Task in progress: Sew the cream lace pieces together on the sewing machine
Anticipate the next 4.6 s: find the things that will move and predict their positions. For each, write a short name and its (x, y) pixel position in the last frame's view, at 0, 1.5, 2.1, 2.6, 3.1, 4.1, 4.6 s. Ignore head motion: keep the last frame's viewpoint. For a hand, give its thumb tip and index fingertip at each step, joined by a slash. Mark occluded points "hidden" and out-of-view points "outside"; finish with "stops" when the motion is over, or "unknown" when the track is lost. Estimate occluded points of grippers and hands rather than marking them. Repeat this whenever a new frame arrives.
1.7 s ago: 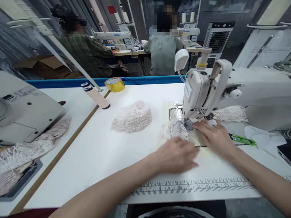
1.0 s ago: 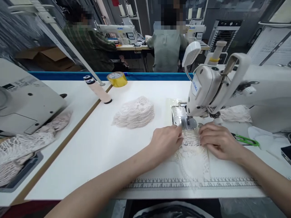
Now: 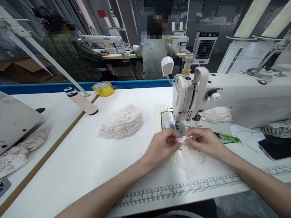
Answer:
cream lace piece: (188, 153) (190, 157) (200, 171) (202, 166) (197, 166) (188, 148) (186, 142)
right hand: (185, 142)/(185, 142) (189, 144)/(183, 143) (202, 165)/(202, 168) (192, 150)/(189, 147) (187, 143)/(184, 144) (192, 135)/(182, 130) (193, 133)/(182, 126)

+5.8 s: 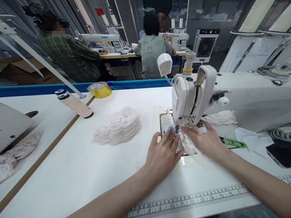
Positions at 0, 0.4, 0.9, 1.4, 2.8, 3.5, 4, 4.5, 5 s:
cream lace piece: (187, 143) (185, 132) (183, 133) (180, 136) stops
left hand: (183, 148)/(180, 137) (177, 147)/(183, 140) (178, 135)/(181, 138) (176, 135)/(180, 139) (179, 149)/(181, 142) (178, 144)/(179, 138) (177, 141)/(178, 134) (176, 138)/(176, 131) (177, 140)/(177, 133)
right hand: (196, 132)/(183, 126) (188, 144)/(182, 140) (188, 141)/(182, 135) (186, 134)/(183, 134) (188, 140)/(182, 141) (183, 144)/(181, 138) (184, 141)/(181, 136) (183, 140)/(180, 133) (184, 140)/(180, 133)

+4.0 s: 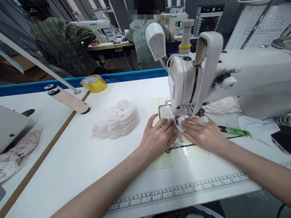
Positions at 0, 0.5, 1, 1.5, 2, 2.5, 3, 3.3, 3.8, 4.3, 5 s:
cream lace piece: (181, 126) (179, 127) (180, 126) (185, 132) (175, 133) (175, 127) (173, 125) (172, 123) (175, 127) (178, 127) (172, 125)
left hand: (177, 132)/(177, 125) (176, 130)/(175, 122) (177, 131)/(177, 124) (177, 135)/(169, 136) (162, 128)/(165, 121) (180, 141)/(180, 133) (182, 144)/(181, 133) (182, 144)/(181, 132) (177, 137)/(178, 129) (181, 128)/(179, 128) (177, 139)/(181, 131)
right hand: (184, 132)/(181, 127) (183, 131)/(180, 124) (184, 131)/(180, 124) (202, 119)/(193, 123) (201, 128)/(185, 129) (194, 133)/(182, 134) (195, 132)/(182, 131) (192, 132)/(181, 131) (184, 130)/(181, 130) (185, 127)/(182, 127) (186, 136)/(181, 136)

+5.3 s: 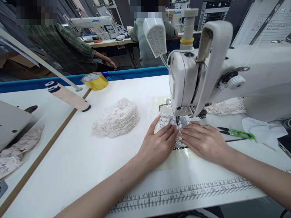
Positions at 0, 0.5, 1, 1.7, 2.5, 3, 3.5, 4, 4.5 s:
cream lace piece: (171, 124) (169, 123) (169, 122) (169, 120) (166, 116) (153, 160) (86, 141) (117, 116) (112, 116)
left hand: (176, 138)/(180, 131) (175, 136)/(180, 129) (175, 140)/(181, 134) (176, 139)/(181, 131) (166, 127)/(169, 123) (153, 145)/(156, 150) (83, 122)/(88, 129) (104, 106)/(104, 101) (112, 124)/(113, 126)
right hand: (185, 138)/(180, 136) (184, 136)/(181, 133) (184, 135)/(181, 131) (184, 133)/(181, 129) (187, 130)/(183, 125) (160, 160)/(159, 149) (106, 132)/(116, 139) (134, 103)/(134, 102) (205, 119)/(200, 119)

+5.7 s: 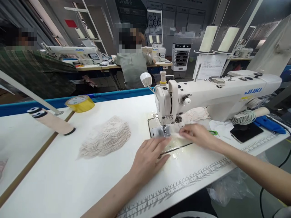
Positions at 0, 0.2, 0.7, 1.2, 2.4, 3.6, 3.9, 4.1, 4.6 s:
cream lace piece: (176, 133) (173, 155) (164, 164) (163, 162) (167, 165) (174, 155) (171, 152) (171, 151) (172, 147)
left hand: (167, 153)/(169, 140) (168, 154)/(170, 151) (167, 152)/(161, 160) (154, 150)/(155, 155) (162, 154)/(167, 152) (170, 154)/(171, 145) (170, 149)/(170, 140) (171, 150)/(169, 140) (172, 148)/(169, 137)
right hand: (182, 132)/(181, 136) (181, 148)/(179, 153) (168, 151)/(168, 149) (169, 147)/(165, 144) (173, 156)/(174, 158) (171, 136)/(171, 138) (175, 138)/(171, 138) (175, 140)/(171, 136) (175, 137)/(171, 132)

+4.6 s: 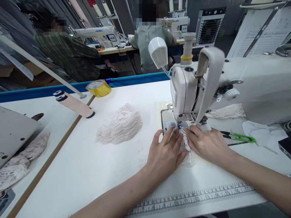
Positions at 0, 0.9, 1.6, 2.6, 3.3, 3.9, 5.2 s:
cream lace piece: (186, 147) (188, 143) (182, 138) (181, 136) (180, 134) (181, 131) (179, 129)
left hand: (187, 149)/(184, 135) (186, 146)/(183, 132) (173, 149)/(175, 152) (186, 139)/(172, 145) (179, 151)/(184, 144) (177, 140)/(183, 135) (180, 148)/(185, 140)
right hand: (191, 136)/(187, 128) (192, 133)/(186, 126) (194, 141)/(194, 147) (188, 134)/(184, 134) (194, 143)/(189, 148) (195, 134)/(187, 138) (189, 138)/(185, 139)

